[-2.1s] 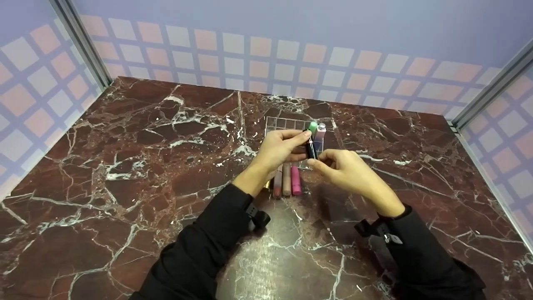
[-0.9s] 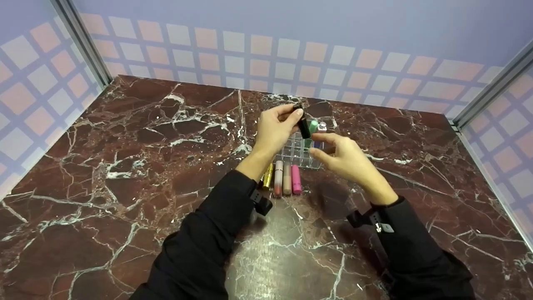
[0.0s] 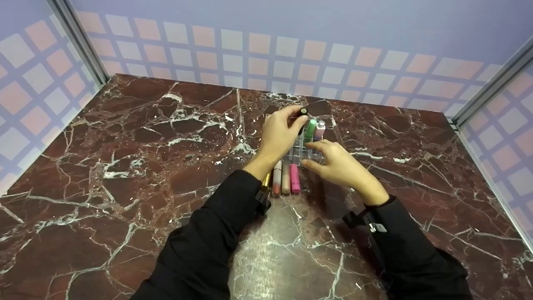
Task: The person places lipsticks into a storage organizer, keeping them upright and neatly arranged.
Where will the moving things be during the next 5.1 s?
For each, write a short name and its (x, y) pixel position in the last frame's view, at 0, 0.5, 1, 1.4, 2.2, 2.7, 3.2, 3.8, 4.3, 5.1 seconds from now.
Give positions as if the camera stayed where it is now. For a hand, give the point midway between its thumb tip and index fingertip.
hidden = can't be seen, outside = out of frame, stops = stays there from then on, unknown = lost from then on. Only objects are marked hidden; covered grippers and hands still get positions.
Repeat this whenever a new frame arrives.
left hand: (302, 109) (301, 114) (301, 118) (300, 119) (299, 119) (299, 119) (297, 120) (295, 127) (295, 140) (298, 154)
right hand: (301, 150) (300, 157) (300, 163) unknown

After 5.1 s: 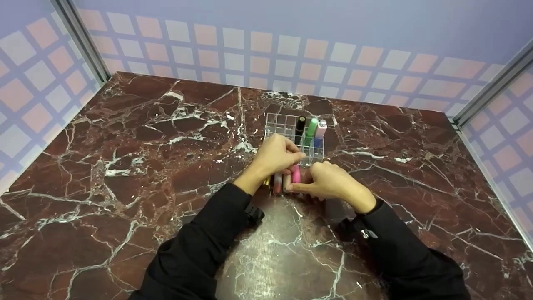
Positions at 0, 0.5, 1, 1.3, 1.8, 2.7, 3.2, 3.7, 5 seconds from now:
bright pink lipstick: (296, 176) (296, 176) (296, 176) (297, 175) (300, 173) (306, 155) (306, 147) stops
left hand: (299, 153) (300, 159) (300, 160) (300, 160) (301, 159) (300, 142) (303, 136) stops
right hand: (297, 188) (298, 189) (298, 189) (298, 188) (302, 185) (314, 171) (310, 165) (306, 164) (301, 164)

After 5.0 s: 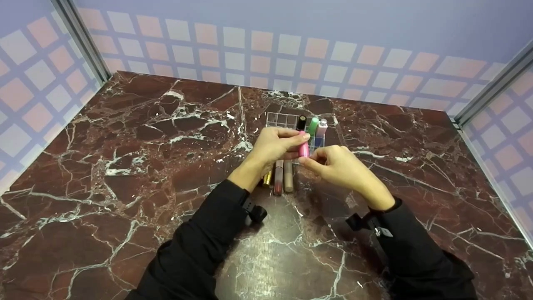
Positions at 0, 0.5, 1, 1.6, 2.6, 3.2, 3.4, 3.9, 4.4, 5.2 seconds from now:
bright pink lipstick: (303, 146) (303, 146) (302, 143) (299, 136) (295, 121) (295, 120) (295, 121) (294, 123) stops
left hand: (304, 133) (303, 132) (301, 128) (299, 120) (295, 108) (296, 109) (295, 111) (295, 115) (293, 118) (291, 117)

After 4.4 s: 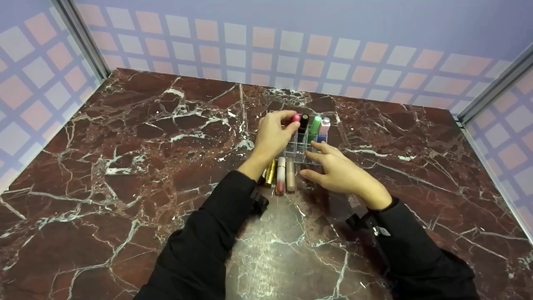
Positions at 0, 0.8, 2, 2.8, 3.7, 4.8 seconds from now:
tan lipstick tube: (291, 176) (291, 176) (291, 176) (291, 174) (298, 175) (299, 159)
left hand: (295, 116) (293, 116) (291, 141) (294, 157) (297, 164) (298, 143)

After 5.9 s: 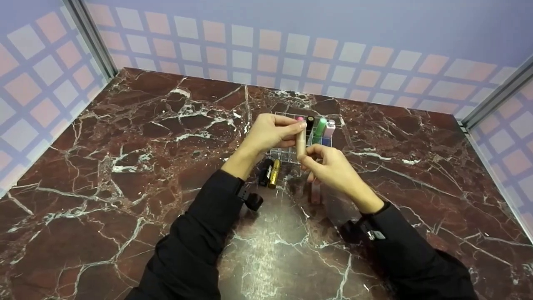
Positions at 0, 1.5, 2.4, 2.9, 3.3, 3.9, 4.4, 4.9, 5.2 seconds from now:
tan lipstick tube: (301, 142) (292, 117) (292, 121) stops
white-to-red gradient lip gloss: (316, 191) (316, 191) (316, 191) (316, 191) (316, 191) (316, 191) (316, 191) (399, 203) (388, 192)
left hand: (301, 122) (292, 104) (293, 114) (292, 116) (291, 116) (286, 116) (288, 113) (335, 153) (355, 162)
right hand: (297, 154) (324, 144) (323, 145) (325, 145) (326, 146) (329, 147) (392, 186) (391, 214) (383, 204)

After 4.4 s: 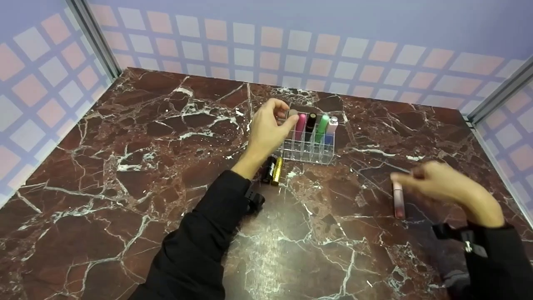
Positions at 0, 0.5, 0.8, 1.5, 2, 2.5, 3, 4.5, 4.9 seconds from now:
white-to-red gradient lip gloss: (398, 199) (402, 199) (391, 188) (359, 162) (344, 157) (332, 150) (314, 136) (283, 112) (283, 110)
left hand: (290, 110) (338, 150) (358, 159) (354, 145) (340, 138) (332, 133) (313, 118) (282, 97) (283, 96)
right hand: (395, 183) (395, 211) (387, 201) (351, 171) (338, 168) (327, 163) (309, 150) (282, 131) (281, 133)

